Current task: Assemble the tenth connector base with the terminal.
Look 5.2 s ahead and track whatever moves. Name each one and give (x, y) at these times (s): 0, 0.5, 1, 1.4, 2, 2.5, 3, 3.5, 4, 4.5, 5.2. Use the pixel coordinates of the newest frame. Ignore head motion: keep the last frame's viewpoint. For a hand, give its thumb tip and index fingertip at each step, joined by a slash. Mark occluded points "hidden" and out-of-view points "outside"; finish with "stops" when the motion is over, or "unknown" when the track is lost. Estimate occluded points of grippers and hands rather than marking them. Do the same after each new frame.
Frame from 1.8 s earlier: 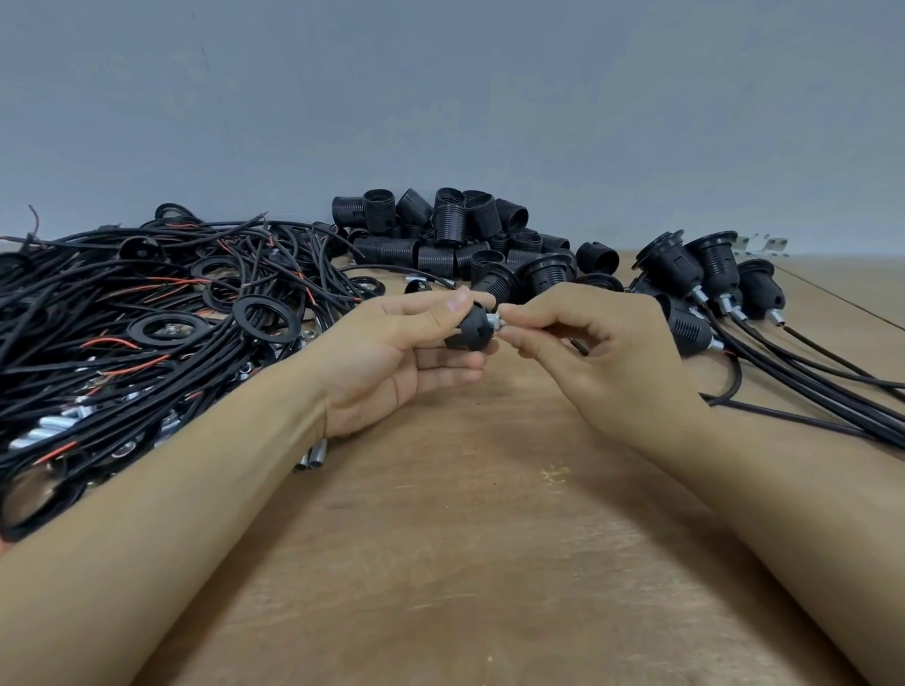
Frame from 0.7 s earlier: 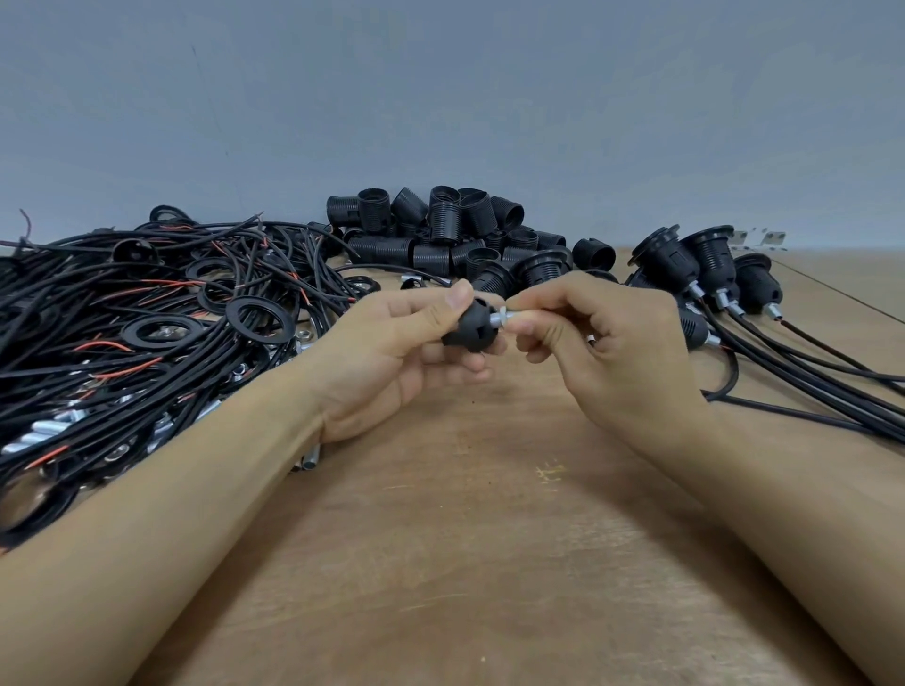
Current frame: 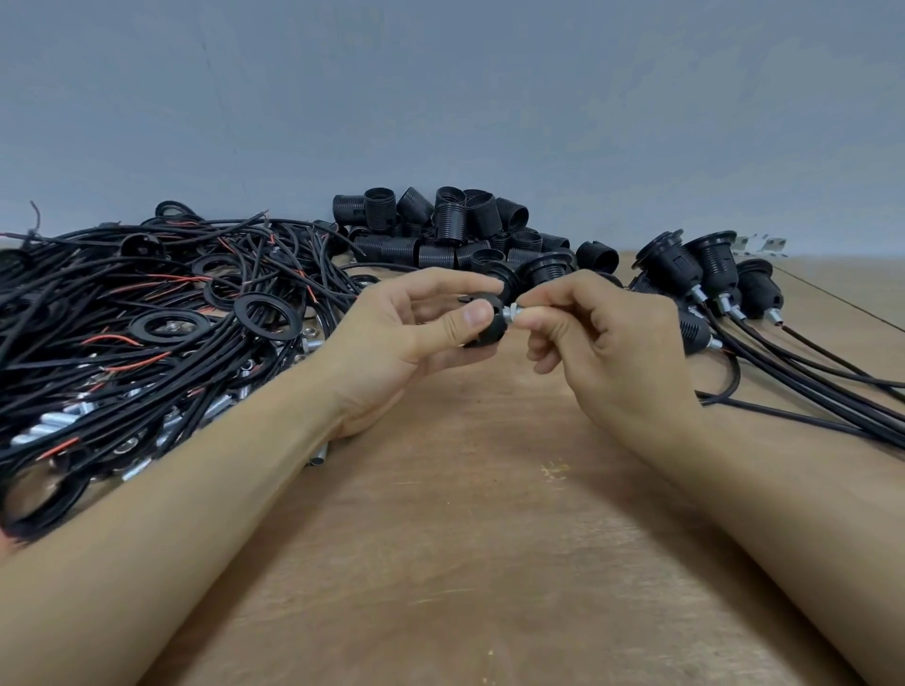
black domed socket cap: (486, 320) (481, 329) (484, 326) (501, 330) (488, 306) (483, 295) (489, 294) (455, 291) (447, 334) (441, 331) (467, 314)
threaded metal tube with nut: (511, 313) (507, 320) (510, 318) (518, 310) (517, 316) (514, 299) (490, 369) (505, 373) (503, 322) (503, 317) (500, 302)
left hand: (483, 315)/(498, 295) (475, 300)/(510, 320) (478, 296)/(514, 320) (491, 311)/(511, 298) (498, 331)/(498, 280) (485, 304)/(482, 273) (494, 315)/(488, 276) (466, 301)/(451, 274) (506, 334)/(492, 334) (478, 345)/(507, 308) (454, 298)/(481, 290)
right hand: (526, 304)/(522, 310) (523, 305)/(517, 310) (526, 298)/(519, 309) (530, 286)/(538, 330) (519, 287)/(531, 354) (523, 301)/(512, 292) (526, 292)/(517, 313) (498, 378)/(485, 361) (522, 323)/(505, 310) (521, 304)/(514, 317) (520, 300)/(514, 295)

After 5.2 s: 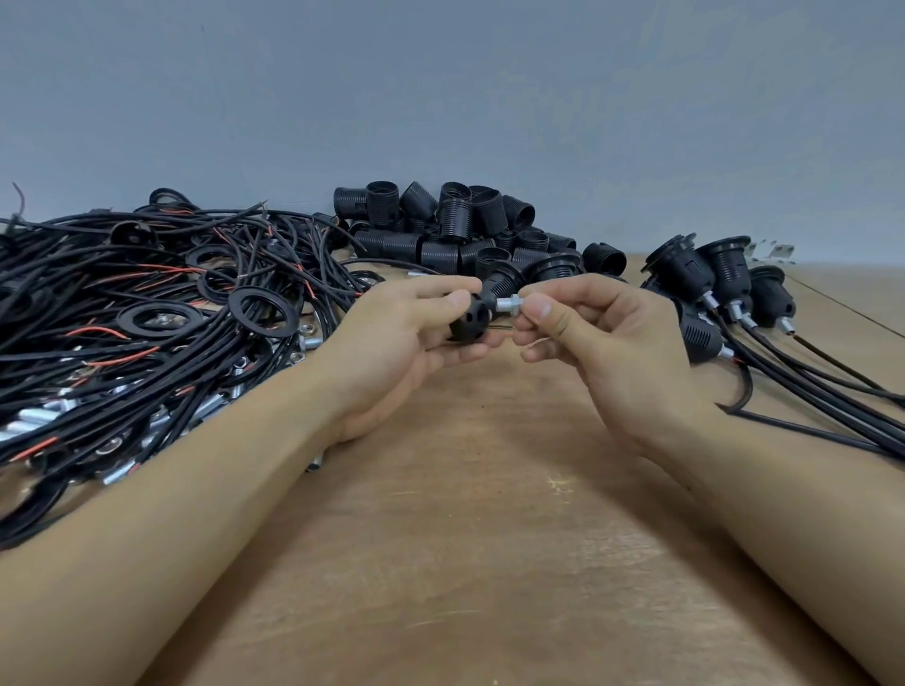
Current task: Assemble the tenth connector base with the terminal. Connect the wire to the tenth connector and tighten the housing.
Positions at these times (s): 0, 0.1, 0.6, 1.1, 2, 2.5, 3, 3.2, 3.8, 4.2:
black domed socket cap: (472, 315) (476, 312) (490, 315) (486, 314) (497, 326) (491, 323) (500, 325) (499, 323) (479, 302) hidden
threaded metal tube with nut: (509, 304) (504, 306) (517, 319) (521, 315) (529, 334) (521, 329) (530, 333) (530, 327) (508, 307) hidden
left hand: (459, 299)/(487, 291) (471, 290)/(492, 285) (491, 316)/(502, 291) (494, 312)/(498, 293) (504, 328)/(505, 303) (495, 322)/(498, 301) (503, 326)/(506, 302) (502, 323)/(505, 298) (502, 324)/(504, 279) (356, 272)/(340, 283)
right hand: (529, 302)/(523, 297) (525, 304)/(517, 297) (531, 294)/(527, 337) (544, 277)/(526, 366) (546, 275)/(528, 361) (532, 290)/(521, 367) (547, 274)/(528, 374) (538, 281)/(530, 369) (540, 277)/(563, 366) (512, 304)/(516, 378)

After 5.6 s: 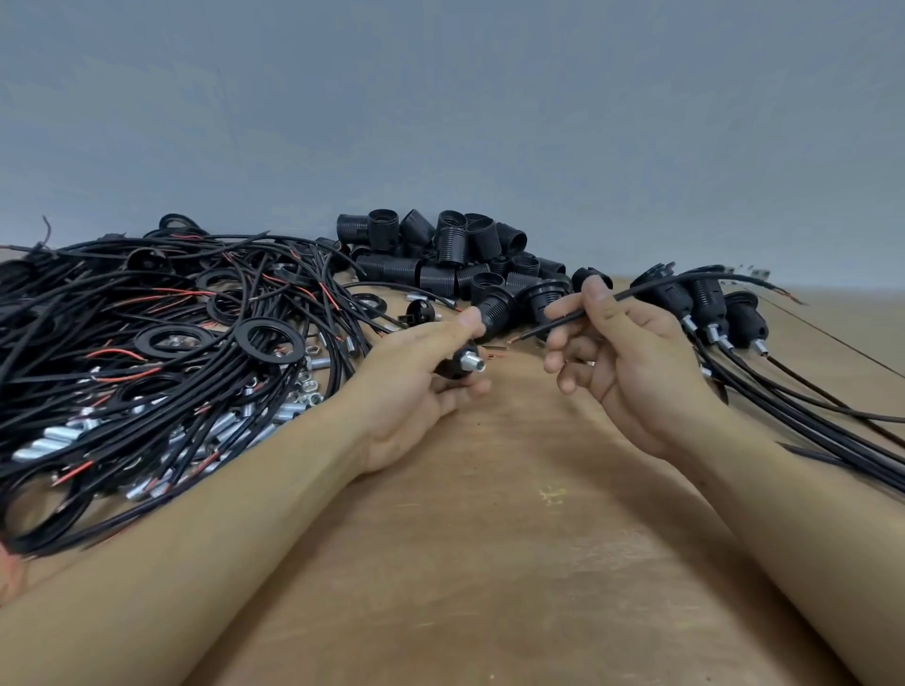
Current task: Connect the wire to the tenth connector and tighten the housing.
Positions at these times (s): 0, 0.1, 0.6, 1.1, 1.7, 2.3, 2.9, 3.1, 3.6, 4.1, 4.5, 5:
black domed socket cap: (455, 362) (460, 364) (482, 373) (490, 377) (503, 371) (521, 341) (514, 350) (515, 347) (682, 307) hidden hidden hidden
threaded metal tube with nut: (472, 362) (481, 389) hidden hidden hidden (498, 358) (494, 366) (493, 361) (656, 321) hidden hidden hidden
black cable with red leads: (643, 287) (644, 287) (658, 262) (680, 276) (665, 292) (636, 295) (621, 299) (625, 298) (584, 358) (662, 411) (664, 416) (667, 418)
left hand: (491, 320)/(493, 337) (521, 361)/(495, 338) (499, 406)/(513, 328) (516, 409)/(531, 333) (535, 397)/(534, 300) (489, 369)/(498, 342) (495, 377)/(492, 379) (495, 369)/(489, 377) (492, 399)/(483, 416) (324, 311)/(305, 298) (286, 341)/(291, 309) (299, 344)/(312, 302)
right hand: (589, 280)/(548, 315) (591, 279)/(550, 314) (544, 317)/(512, 346) (528, 329)/(508, 347) (519, 332)/(509, 336) (525, 345)/(538, 293) (517, 349)/(522, 304) (517, 348)/(526, 302) (732, 259)/(680, 274) (583, 243)/(522, 206) (569, 267)/(506, 252) (518, 352)/(486, 330)

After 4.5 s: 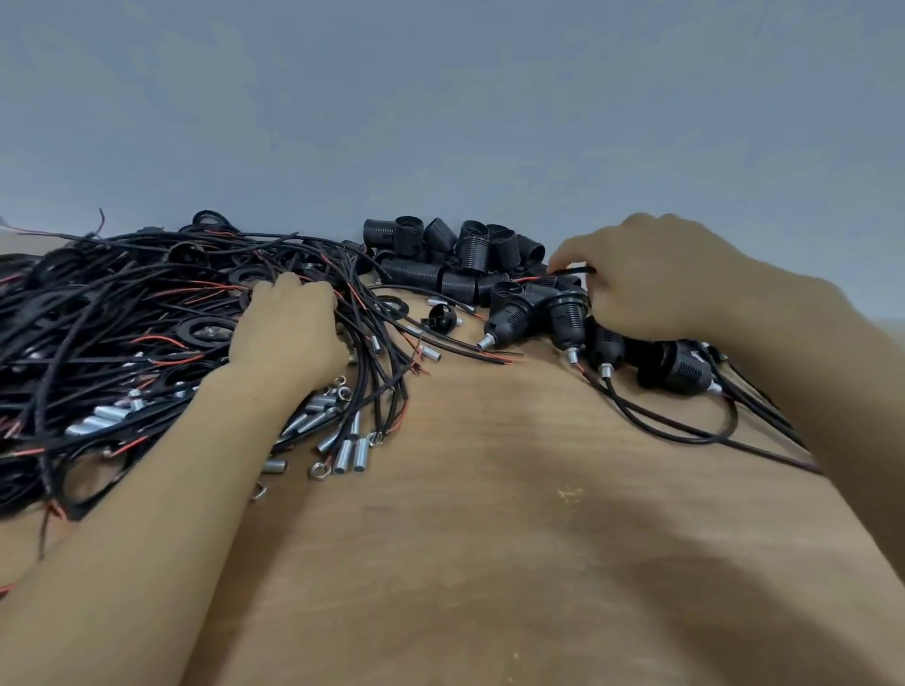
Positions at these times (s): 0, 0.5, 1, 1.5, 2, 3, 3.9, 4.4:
black cable with red leads: (679, 426) (681, 427) (698, 430) (711, 428) (706, 425) (690, 422) (700, 420) (689, 421)
black threaded socket housing: hidden hidden hidden hidden (501, 245) (485, 364) (469, 359) (469, 359)
wide black plastic ring: hidden hidden (389, 322) hidden hidden (318, 328) stops
left hand: (317, 337)/(322, 307) (329, 341)/(341, 301) (397, 316)/(404, 299) (523, 277)/(506, 273) (480, 221)/(492, 233) (506, 318)/(512, 336) (480, 322)/(497, 330) (479, 324)/(494, 331)
right hand: (593, 280)/(533, 263) (538, 358)/(511, 336) (566, 313)/(558, 301) (574, 306)/(573, 300) (566, 305)/(564, 296) (528, 318)/(522, 331) (514, 332)/(514, 344) (510, 333)/(512, 349)

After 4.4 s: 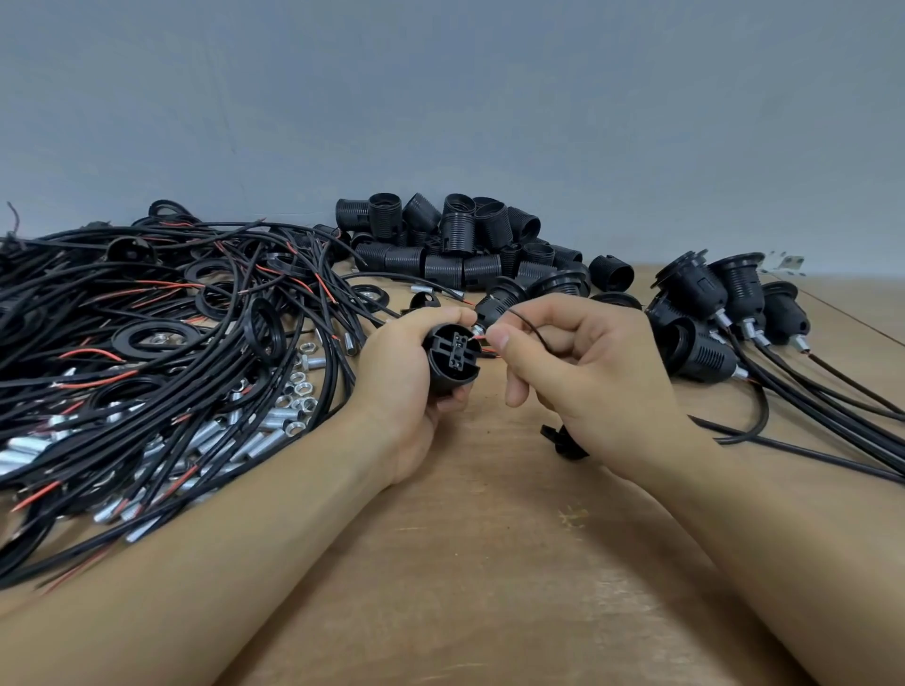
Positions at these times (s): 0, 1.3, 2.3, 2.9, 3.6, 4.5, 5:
black domed socket cap: (566, 441) (566, 441) hidden hidden hidden (599, 436) (534, 403)
threaded metal tube with nut: hidden hidden hidden hidden hidden (633, 460) (561, 420)
black cable with red leads: (721, 430) (849, 551) (841, 544) (826, 536) (839, 539) (703, 482) (661, 488)
black threaded socket housing: (451, 356) (461, 361) (458, 361) (451, 360) (455, 362) (458, 360) (475, 373)
left hand: (461, 315)/(479, 322) (464, 317)/(490, 335) (467, 322)/(485, 325) (446, 330)/(471, 324) (438, 328)/(475, 322) (438, 325)/(472, 323) (446, 322)/(487, 328)
right hand: (494, 327)/(496, 346) (503, 324)/(478, 321) (490, 359)/(486, 367) (476, 360)/(475, 365) (473, 364)/(477, 368) (569, 468)/(549, 409) (527, 368)/(500, 364)

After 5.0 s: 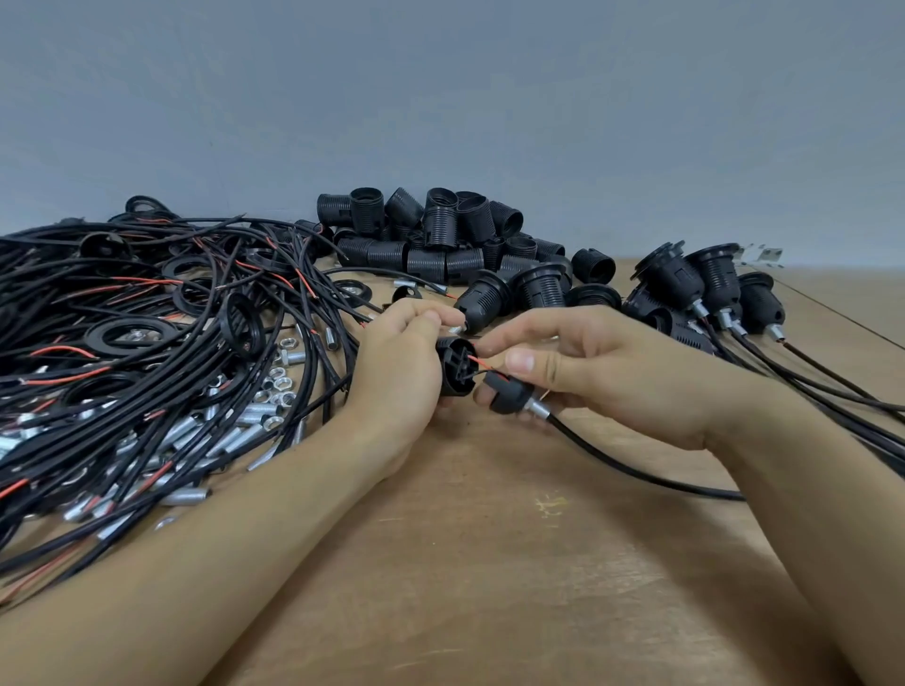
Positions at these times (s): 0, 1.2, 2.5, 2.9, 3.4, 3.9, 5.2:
black domed socket cap: (509, 392) (501, 368) (478, 412) (494, 396) (500, 387) (505, 391) (511, 363)
threaded metal tube with nut: (537, 409) hidden hidden hidden hidden hidden (540, 376)
black cable with red leads: (636, 474) (654, 475) (644, 506) (644, 490) (646, 480) (651, 485) (631, 467)
black threaded socket housing: (455, 365) (454, 368) (444, 412) (467, 403) (456, 388) (459, 389) (476, 343)
black plastic shade ring: (351, 291) (351, 291) (351, 291) (351, 291) hidden hidden (417, 313)
left hand: (425, 315)/(465, 320) (415, 254)/(489, 309) (413, 260)/(519, 346) (473, 289)/(487, 331) (398, 305)/(384, 314) (380, 289)/(351, 268) (415, 306)/(445, 297)
right hand: (504, 359)/(478, 355) (497, 373)/(463, 365) (474, 436)/(441, 420) (473, 408)/(440, 385) (468, 376)/(438, 377) (472, 379)/(441, 377) (494, 342)/(465, 347)

